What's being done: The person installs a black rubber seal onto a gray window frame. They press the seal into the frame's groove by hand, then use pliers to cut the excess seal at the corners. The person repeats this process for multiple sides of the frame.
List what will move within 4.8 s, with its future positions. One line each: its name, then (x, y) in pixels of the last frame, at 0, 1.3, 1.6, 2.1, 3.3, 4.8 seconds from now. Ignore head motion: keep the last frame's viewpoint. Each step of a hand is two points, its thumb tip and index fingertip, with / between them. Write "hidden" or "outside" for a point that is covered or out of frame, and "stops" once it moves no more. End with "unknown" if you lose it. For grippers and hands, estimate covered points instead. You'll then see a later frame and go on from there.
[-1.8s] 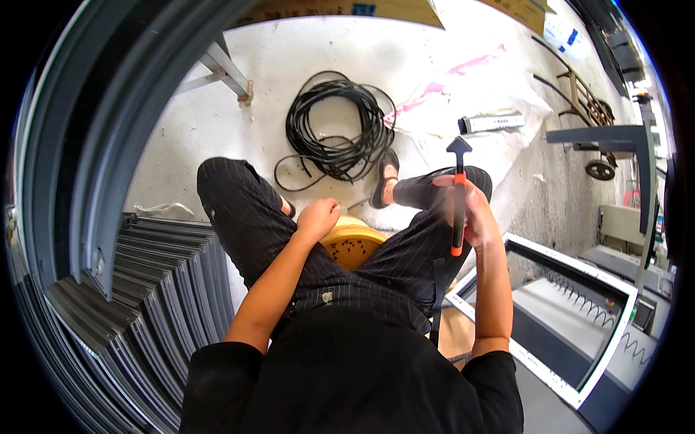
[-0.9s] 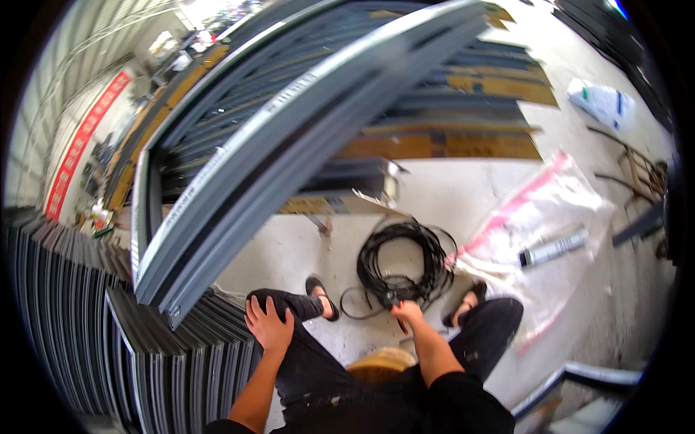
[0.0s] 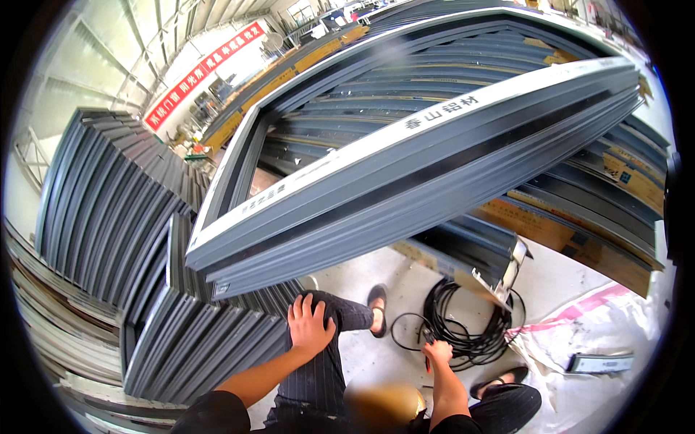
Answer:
orange-handled pliers: (430, 345) (392, 399) (359, 415) (336, 415) (401, 410) hidden
gray window frame: (402, 157) (402, 157) (402, 157) (402, 157) (402, 157) (325, 184)
coiled black rubber seal: (467, 322) (442, 326) (450, 327) (447, 330) (451, 327) (370, 299)
left hand: (329, 321)/(321, 305) (277, 360)/(292, 373) (324, 386)/(332, 392) (316, 394)/(318, 393) (318, 396)/(323, 396) (235, 245)/(255, 252)
right hand: (425, 347)/(432, 348) (386, 409)/(386, 379) (347, 426)/(360, 411) (334, 427)/(347, 402) (401, 423)/(410, 416) (284, 383)/(275, 365)

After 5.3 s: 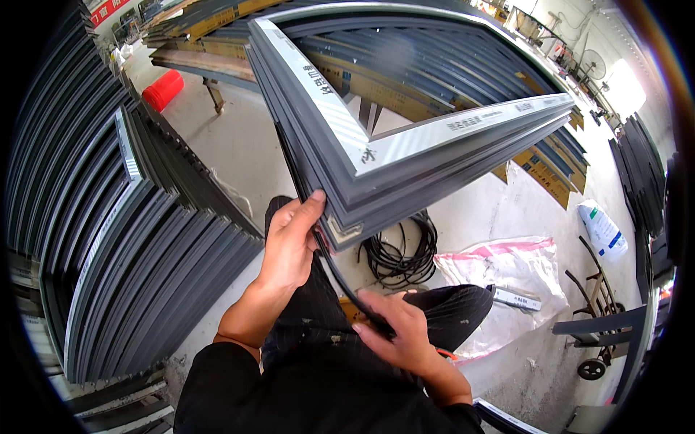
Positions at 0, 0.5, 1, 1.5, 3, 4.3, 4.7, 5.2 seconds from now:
gray window frame: (402, 146) (392, 156) (389, 164) stops
coiled black rubber seal: (339, 277) (355, 265) (368, 268) (366, 273) (378, 270) (391, 242) (392, 243) (396, 248)
left hand: (313, 190)/(337, 206) (309, 186)/(294, 218) (319, 235)/(330, 216) (326, 246)/(332, 232) (326, 220)/(328, 215) (338, 252)/(323, 220) (359, 264)/(357, 252) (356, 259)/(355, 250)
right hand: (359, 322)/(361, 294) (400, 298)/(395, 281) (412, 304)/(407, 293) (415, 306)/(406, 301) (435, 283)/(434, 264) (431, 239)/(437, 216) (421, 222)/(424, 203) (426, 238)/(430, 225)

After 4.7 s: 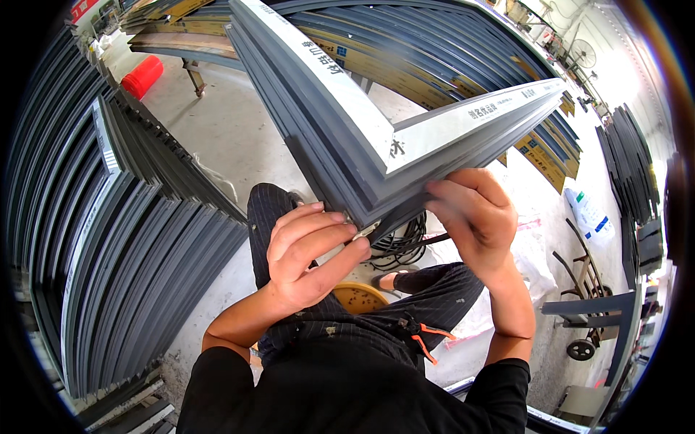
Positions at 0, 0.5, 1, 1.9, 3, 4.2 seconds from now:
gray window frame: (396, 141) (393, 144) (398, 139) (415, 93) (384, 47) (378, 54)
coiled black rubber seal: (400, 230) (404, 234) (411, 235) (435, 211) (376, 116) (397, 210)
left hand: (362, 252)/(364, 241) (360, 247)/(361, 239) (363, 240)/(373, 230) (369, 233)/(381, 230) (177, 91)/(190, 98) (196, 86)/(207, 96)
right hand: (430, 207)/(435, 187) (435, 223)/(440, 209) (431, 216)/(440, 209) (484, 190)/(482, 179) (441, 111)/(436, 85) (558, 101)/(557, 116)

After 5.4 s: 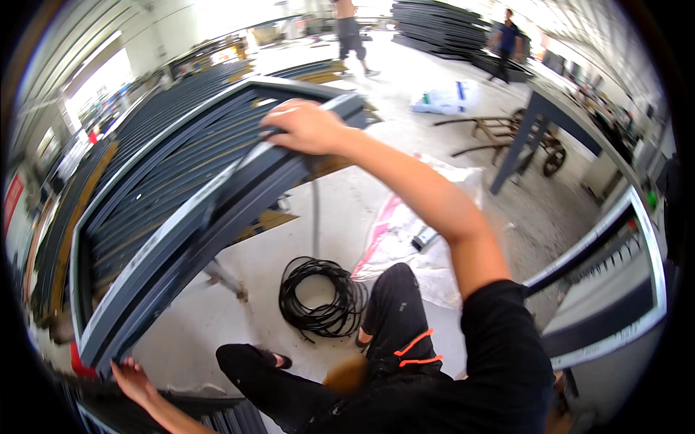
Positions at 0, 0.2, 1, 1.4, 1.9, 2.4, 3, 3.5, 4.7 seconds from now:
gray window frame: (201, 212) (211, 199) (214, 209) (212, 217) (208, 210) (208, 209) (213, 206) (214, 207) (132, 274)
coiled black rubber seal: (320, 298) (321, 296) (252, 333) (314, 309) (315, 296) (316, 289) (320, 287) (322, 286) (243, 342)
left hand: (108, 361)/(117, 357) (104, 359)/(112, 353) (92, 363)/(94, 357) (91, 361)/(94, 358) (95, 363)/(98, 358) (96, 359)/(106, 360) (103, 356)/(108, 349) (113, 345)/(117, 338) (103, 346)/(113, 345)
right hand: (270, 142)/(271, 130) (254, 150)/(269, 148) (295, 326)/(280, 311) (249, 292)/(244, 275) (243, 219)/(247, 207) (246, 217)/(252, 209) (247, 220)/(255, 211) (247, 222)/(252, 210) (261, 225)/(262, 210)

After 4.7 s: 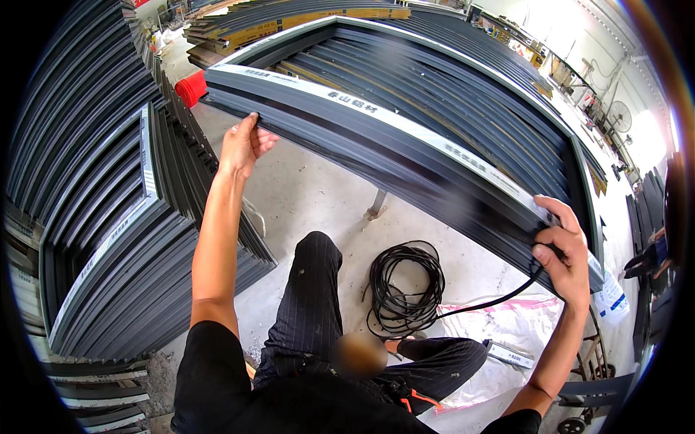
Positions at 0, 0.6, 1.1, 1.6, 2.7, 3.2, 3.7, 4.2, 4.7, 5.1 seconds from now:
gray window frame: (396, 125) (398, 119) (398, 121) (459, 164) (506, 169) (463, 167) (458, 163) (468, 167) (493, 182) (497, 177)
coiled black rubber seal: (406, 288) (402, 291) (404, 294) (443, 300) (463, 325) (448, 304) (440, 302) (446, 306) (472, 320) (471, 309)
left hand: (254, 113)/(263, 124) (292, 121)/(307, 140) (313, 136)/(324, 154) (337, 144)/(352, 169) (371, 160)/(383, 183) (393, 174)/(405, 202) (422, 193)/(434, 219) (457, 214)/(463, 237) (483, 235)/(488, 264) (435, 206)/(437, 235)
right hand: (535, 253)/(544, 246) (504, 238)/(513, 230) (501, 235)/(513, 227) (494, 240)/(502, 230) (485, 231)/(492, 222) (577, 306)/(583, 299) (577, 312)/(580, 309) (567, 318)/(572, 314) (564, 314)/(572, 305) (591, 285)/(602, 272)

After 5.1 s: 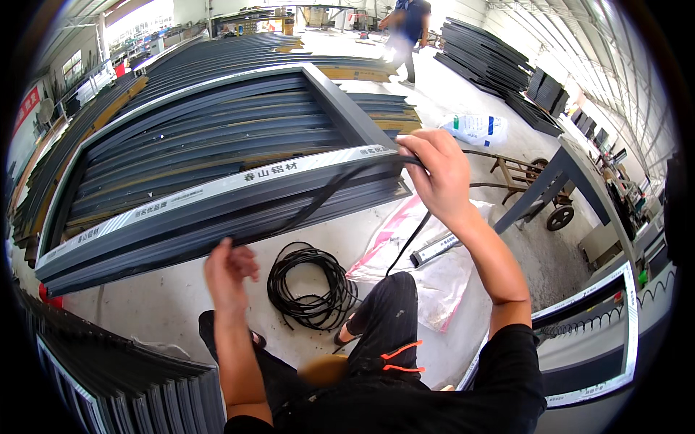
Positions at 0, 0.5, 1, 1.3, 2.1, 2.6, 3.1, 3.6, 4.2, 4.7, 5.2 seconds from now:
gray window frame: (228, 179) (181, 202) (237, 229) (270, 183) (299, 190) (301, 195) (292, 206) (289, 197) (280, 199) stops
coiled black rubber seal: (311, 285) (285, 309) (297, 327) (282, 326) (315, 319) (303, 315) (296, 329) (290, 331) (276, 337) (285, 336) (291, 331)
left hand: (218, 240)/(242, 257) (117, 296)/(96, 287) (199, 270)/(190, 230) (231, 208)/(224, 184) (299, 263)/(298, 251) (233, 224)/(257, 238) (223, 226)/(233, 252) (216, 226)/(222, 248) (203, 226)/(207, 246) (200, 223)/(209, 245) (208, 232)/(214, 255)
right hand: (406, 161)/(403, 144) (332, 173)/(324, 160) (465, 261)/(448, 237) (402, 272)/(380, 246) (427, 316)/(442, 293) (393, 320)/(409, 307) (361, 342)/(366, 331) (339, 359)/(318, 347) (312, 369)/(278, 348) (324, 377)/(306, 356) (347, 349)/(317, 358)

